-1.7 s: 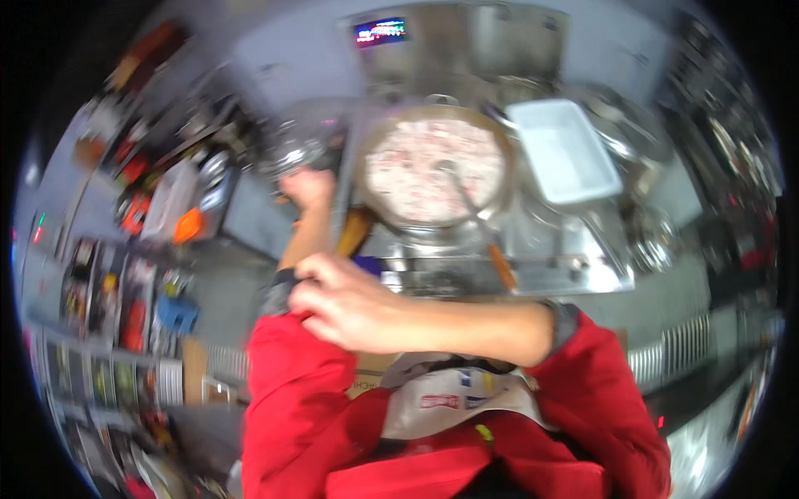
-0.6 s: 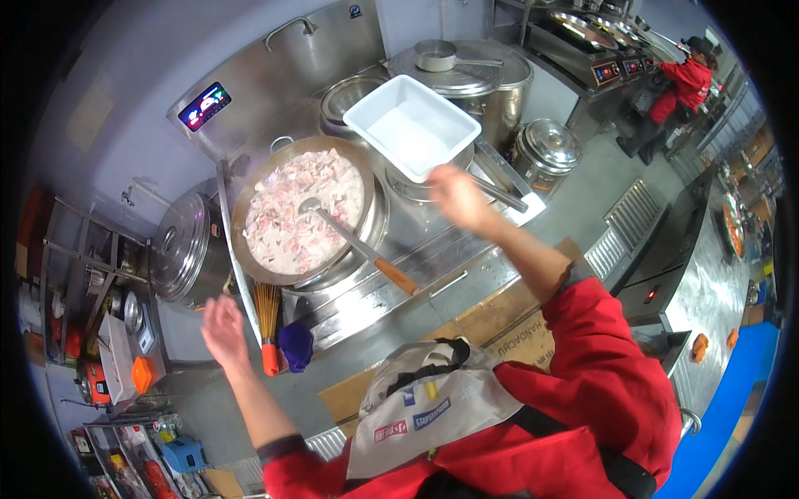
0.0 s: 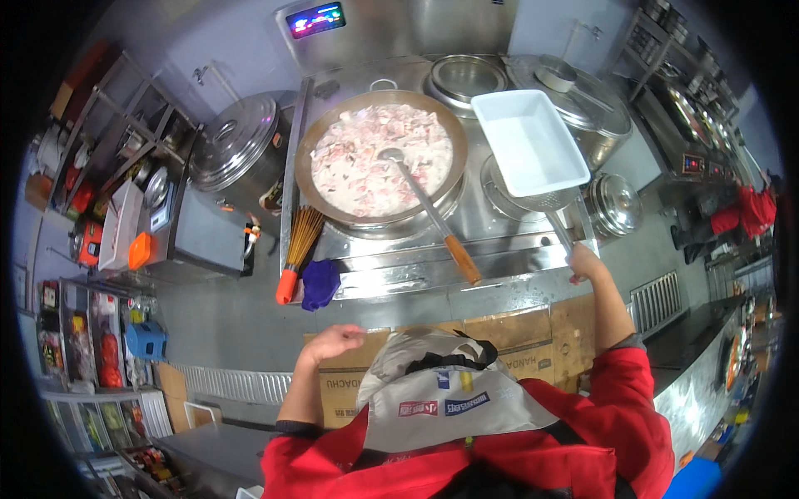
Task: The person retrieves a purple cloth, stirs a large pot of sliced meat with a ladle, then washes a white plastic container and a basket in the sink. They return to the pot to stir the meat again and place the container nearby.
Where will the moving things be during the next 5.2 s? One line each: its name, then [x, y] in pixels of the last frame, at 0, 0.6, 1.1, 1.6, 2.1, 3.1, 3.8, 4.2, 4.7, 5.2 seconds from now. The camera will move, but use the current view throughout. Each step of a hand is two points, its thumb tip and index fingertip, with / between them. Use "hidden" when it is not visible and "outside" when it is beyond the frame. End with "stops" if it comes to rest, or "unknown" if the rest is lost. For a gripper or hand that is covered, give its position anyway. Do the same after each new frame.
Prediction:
metal ladle with wooden handle: [431, 210] [438, 196] [455, 149] [412, 189] [406, 152] [424, 180] [412, 221] stops
white plastic container: [529, 142] [529, 142] [529, 142] [529, 142] [529, 142] [529, 142] [529, 142] [526, 147] [530, 116] [604, 234]
left hand: [360, 344]/[363, 336] [371, 327]/[374, 311] [349, 347]/[354, 334] [350, 349]/[356, 337] [335, 355]/[340, 342] [364, 314]/[372, 300] [410, 342]/[429, 331] [456, 327]/[466, 309] [438, 322]/[452, 301] [492, 248]/[503, 238]
right hand: [567, 258]/[574, 246] [464, 227]/[463, 213] [478, 172]/[482, 161] [433, 191]/[427, 199] [442, 176]/[439, 158] [468, 212]/[458, 180] [530, 204]/[527, 200] [575, 172]/[579, 175] [585, 179]/[576, 183] [612, 304]/[608, 306]

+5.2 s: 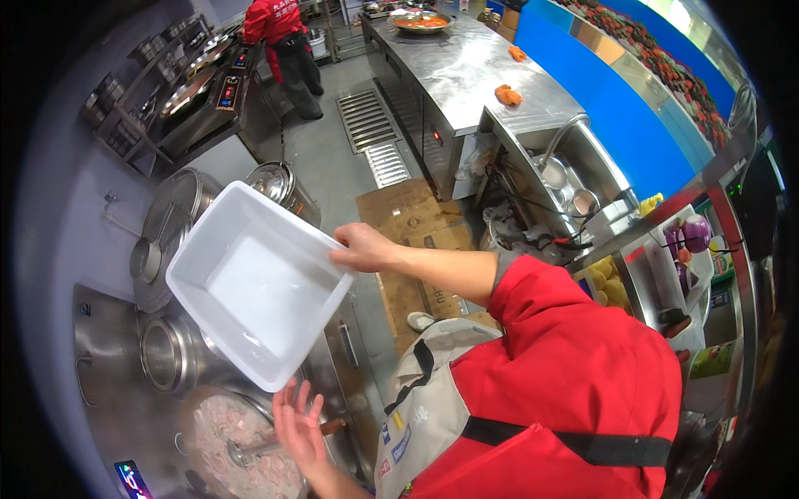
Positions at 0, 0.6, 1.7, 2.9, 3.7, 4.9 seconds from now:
metal ladle with wooden handle: [277, 444] [277, 444] [267, 439] [237, 414] [243, 406] [233, 422]
white plastic container: [260, 282] [207, 344] outside outside outside outside
left hand: [285, 409]/[279, 385] [269, 437]/[252, 426] outside outside outside outside
right hand: [335, 254]/[340, 253] [285, 235]/[282, 237] [293, 435]/[286, 428] [251, 378]/[236, 381] [248, 392]/[258, 391] [244, 397]/[228, 403]

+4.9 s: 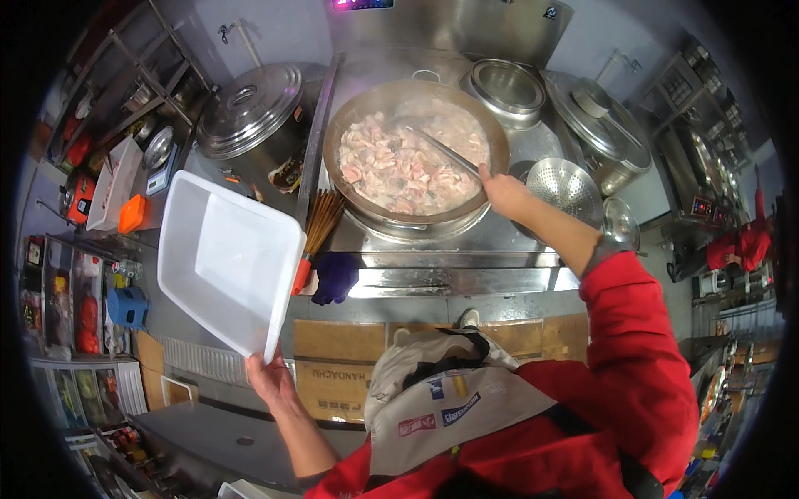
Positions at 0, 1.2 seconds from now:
metal ladle with wooden handle: [467, 166] [480, 185]
white plastic container: [231, 261] [233, 239]
left hand: [256, 351]/[250, 334] [249, 331]/[244, 314]
right hand: [496, 191]/[486, 167] [501, 219]/[496, 194]

